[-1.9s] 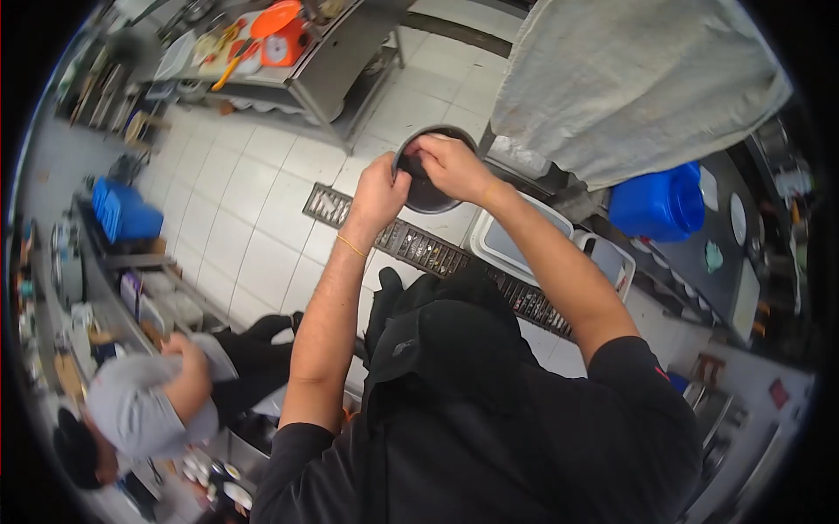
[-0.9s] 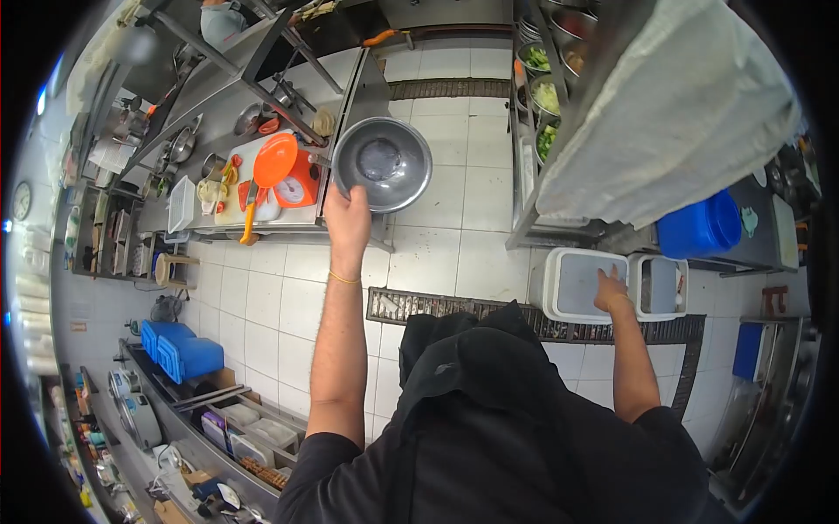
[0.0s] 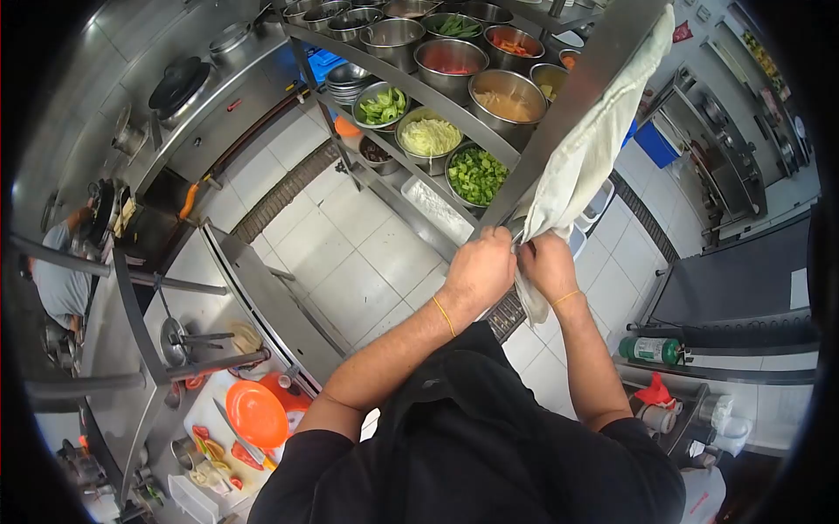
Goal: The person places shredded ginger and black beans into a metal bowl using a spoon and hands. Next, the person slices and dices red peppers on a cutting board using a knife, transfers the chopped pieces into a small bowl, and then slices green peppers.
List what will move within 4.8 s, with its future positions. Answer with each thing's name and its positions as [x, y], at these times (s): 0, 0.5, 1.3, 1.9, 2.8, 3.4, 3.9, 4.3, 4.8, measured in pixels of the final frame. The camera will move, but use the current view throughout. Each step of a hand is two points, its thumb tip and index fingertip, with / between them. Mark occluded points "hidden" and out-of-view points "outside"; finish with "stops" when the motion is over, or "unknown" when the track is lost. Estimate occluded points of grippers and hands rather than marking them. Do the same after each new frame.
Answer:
metal mixing bowl: [363, 236] [347, 192] [380, 130] [404, 122] [295, 73] [301, 52] [305, 57] [303, 59] [297, 58]
shredded ginger: hidden hidden hidden [407, 80] [291, 76] [295, 60] [300, 65] [299, 66] [294, 65]
metal spoon: hidden hidden [376, 25] [372, 25] [365, 26] [352, 21] [339, 17] [304, 34] [338, 5]
left hand: [503, 252]/[495, 244] [324, 205]/[330, 202] [350, 121]/[378, 116] [385, 94]/[409, 101] [271, 66]/[281, 72] [277, 47]/[286, 56] [279, 52]/[290, 61] [276, 57]/[284, 65] [270, 59]/[279, 65]
right hand: [523, 245]/[528, 241] [516, 196]/[509, 176] [488, 97]/[491, 100] [405, 87]/[408, 76] [368, 25]/[378, 24] [357, 20]/[360, 23] [342, 12]/[347, 13] [320, 39]/[308, 28] [349, 9]/[343, 2]

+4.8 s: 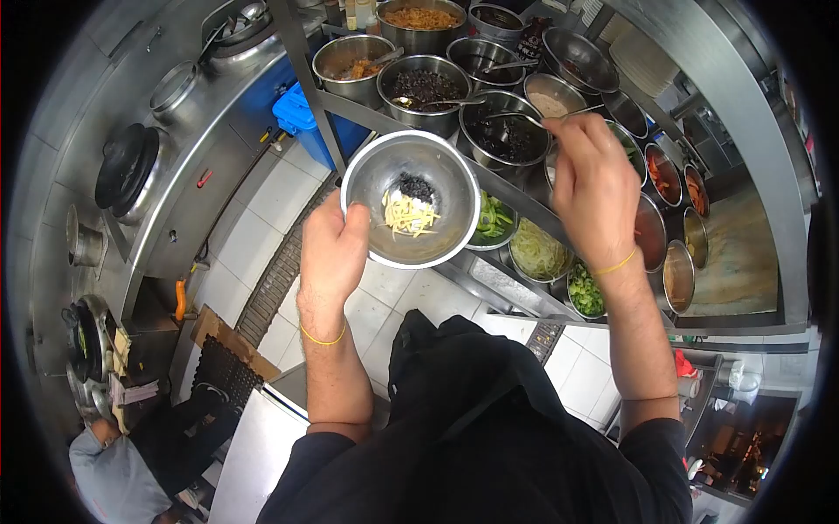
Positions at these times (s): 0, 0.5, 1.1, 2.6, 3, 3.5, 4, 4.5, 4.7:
metal mixing bowl: [410, 198] [370, 173] [378, 173] [401, 202] [466, 372] outside outside outside outside
shredded ginger: [409, 215] [372, 190] [381, 192] [396, 210] [434, 322] [560, 502] outside outside outside
metal spoon: [443, 102] [424, 101] [446, 104] hidden hidden hidden hidden hidden hidden
left hand: [355, 205]/[362, 202] [328, 182]/[338, 185] [334, 179]/[346, 185] [353, 206]/[354, 201] [400, 342]/[391, 325] [541, 521]/[532, 510] outside outside outside
right hand: [563, 155]/[549, 131] [446, 101]/[457, 106] [470, 99]/[467, 100] [481, 92]/[473, 78] [475, 176]/[466, 153] [533, 477]/[515, 475] outside [311, 521]/[311, 512] outside

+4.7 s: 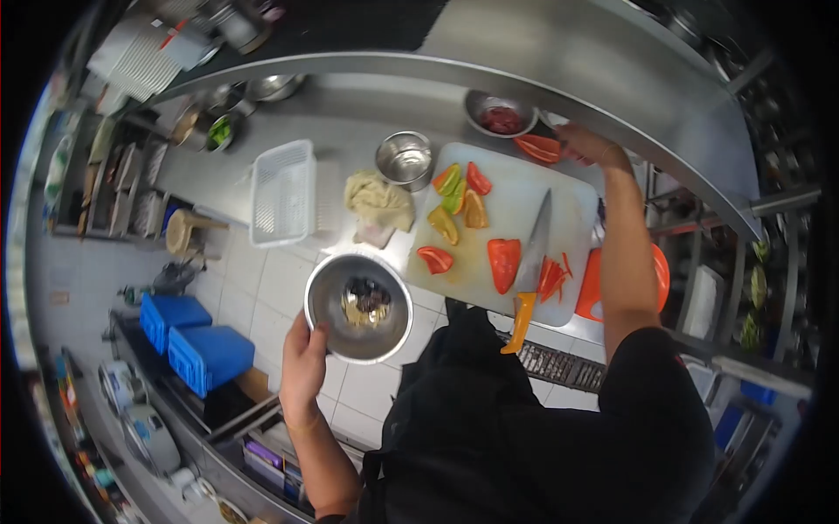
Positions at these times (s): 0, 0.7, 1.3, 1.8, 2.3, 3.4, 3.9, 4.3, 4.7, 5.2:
metal mixing bowl: [358, 308] [577, 163] [584, 162] [589, 161] [461, 106] [315, 83] [315, 83] [316, 89] [316, 95] [316, 101]
shredded ginger: [366, 312] [570, 181] hidden hidden [479, 117] hidden hidden hidden hidden [299, 107]
small white dish: hidden hidden hidden hidden hidden hidden [128, 88] [126, 91] [101, 115] [203, 135]
left hand: [325, 323]/[331, 308] [558, 163]/[559, 161] [591, 153]/[592, 153] [584, 163]/[582, 166] [456, 100]/[463, 103] [107, 128]/[110, 128] [127, 99]/[128, 95] [120, 92]/[122, 93] [94, 133]/[93, 133] [190, 162]/[188, 157]
right hand: [557, 129]/[563, 139] [619, 118]/[623, 127] [626, 124]/[631, 131] [619, 117]/[624, 123] [604, 112]/[608, 118] [311, 151]/[327, 137] [329, 158]/[340, 160] [383, 99]/[388, 111] [396, 100]/[391, 103] [306, 111]/[305, 118]

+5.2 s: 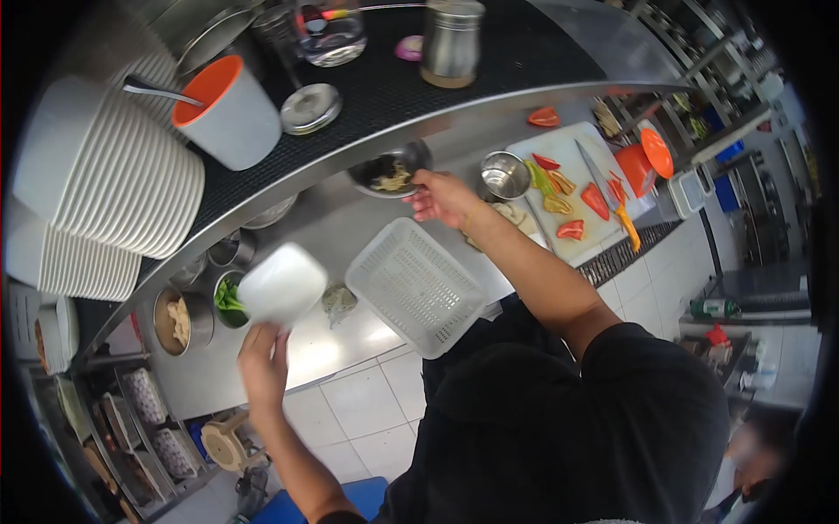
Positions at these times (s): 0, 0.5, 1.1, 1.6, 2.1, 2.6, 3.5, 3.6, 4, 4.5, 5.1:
metal mixing bowl: [389, 170] [403, 152] [401, 144] stops
small white dish: [282, 284] [382, 172] [414, 162] stops
knife with orange handle: [607, 194] [607, 194] [606, 186] [624, 173] [641, 196] [612, 191] [612, 192] [611, 199] [608, 197] [594, 190] [605, 198]
left hand: [284, 335]/[278, 331] [390, 185]/[388, 182] [387, 169]/[382, 160] [628, 224]/[632, 211] [611, 190]/[615, 184] [604, 203]/[600, 188] [601, 202]/[596, 185] [602, 202]/[596, 185] [600, 203]/[596, 187] [600, 203]/[596, 193] [596, 204]/[594, 194]
right hand: [413, 177]/[407, 188] [420, 169]/[420, 184] [628, 224]/[631, 215] [650, 203]/[650, 193] [663, 234]/[662, 225] [634, 224]/[637, 224] [631, 221]/[636, 220] [629, 231]/[635, 230] [627, 227]/[632, 226] [615, 225]/[620, 224] [623, 232]/[629, 230]

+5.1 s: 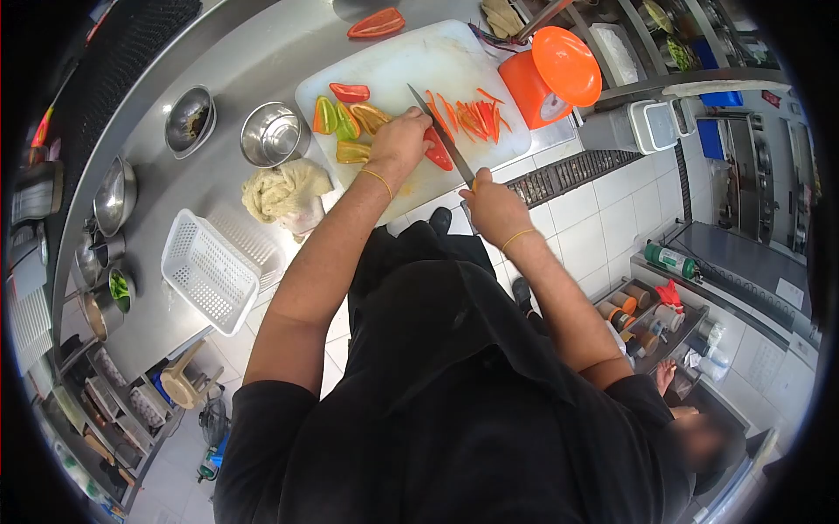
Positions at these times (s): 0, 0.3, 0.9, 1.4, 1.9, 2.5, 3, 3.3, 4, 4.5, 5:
knife with orange handle: [443, 136] [434, 121] [450, 124] [453, 140] [442, 127] [437, 124] [428, 119] [424, 105] [417, 107] [416, 94] [452, 122]
large red pepper piece: [437, 149] [433, 149] [434, 145] [442, 143] [440, 143] [434, 141] [429, 138] [431, 130] hidden hidden hidden
left hand: [428, 146]/[426, 130] [426, 146]/[424, 128] [427, 145]/[423, 125] [435, 139]/[429, 122] [426, 137]/[426, 125] [422, 131]/[423, 127] [418, 133]/[421, 131] [415, 131]/[413, 126] [415, 125]/[413, 125] [414, 125]/[415, 124] [378, 122]/[373, 114]
right hand: [464, 192]/[482, 187] [458, 177]/[476, 172] [467, 176]/[490, 172] [473, 198]/[494, 192] [458, 186]/[477, 184] [453, 177]/[474, 169] [443, 177]/[464, 170] [443, 154]/[465, 148] [436, 165]/[455, 159] [432, 140]/[452, 133] [469, 175]/[489, 173]

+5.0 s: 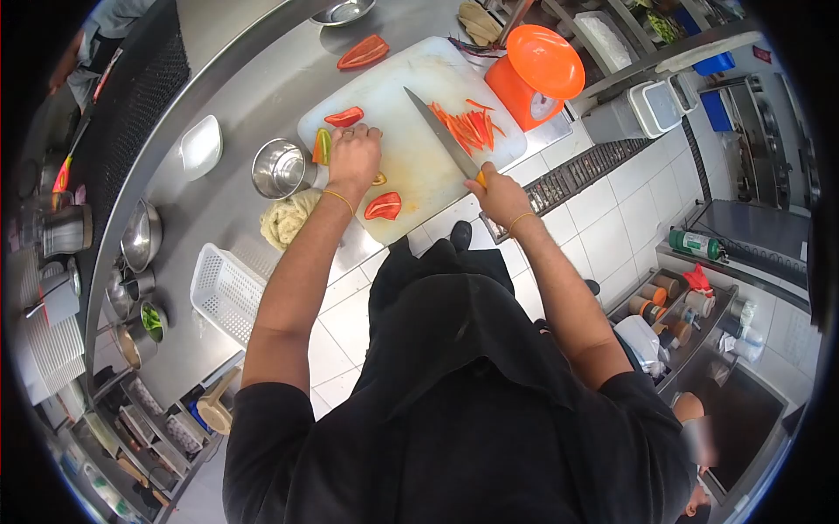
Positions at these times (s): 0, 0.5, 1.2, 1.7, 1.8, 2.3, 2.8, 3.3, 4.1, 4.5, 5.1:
knife with orange handle: [444, 136] [450, 136] [450, 135] [435, 142] [437, 150] [424, 140] [413, 129] [420, 148] [403, 134] [400, 136] [401, 145]
brownish-green pepper piece: [377, 143] [394, 145] [431, 145] [428, 157] [428, 159] [426, 161] [423, 163] [421, 165] [414, 165] hidden hidden
left hand: [375, 146]/[370, 139] [398, 154]/[393, 132] [425, 145]/[419, 124] [424, 155]/[420, 138] [422, 155]/[419, 138] [421, 156]/[418, 140] [417, 161]/[414, 148] [413, 157]/[409, 148] [408, 161]/[407, 153] [403, 166]/[404, 157] [398, 160]/[401, 159]
right hand: [467, 184]/[487, 180] [474, 184]/[493, 180] [475, 185]/[492, 179] [465, 194]/[481, 187] [469, 202]/[485, 195] [453, 195]/[468, 188] [443, 183]/[459, 176] [446, 195]/[464, 189] [428, 189]/[447, 183] [423, 191]/[443, 183] [423, 199]/[444, 189]

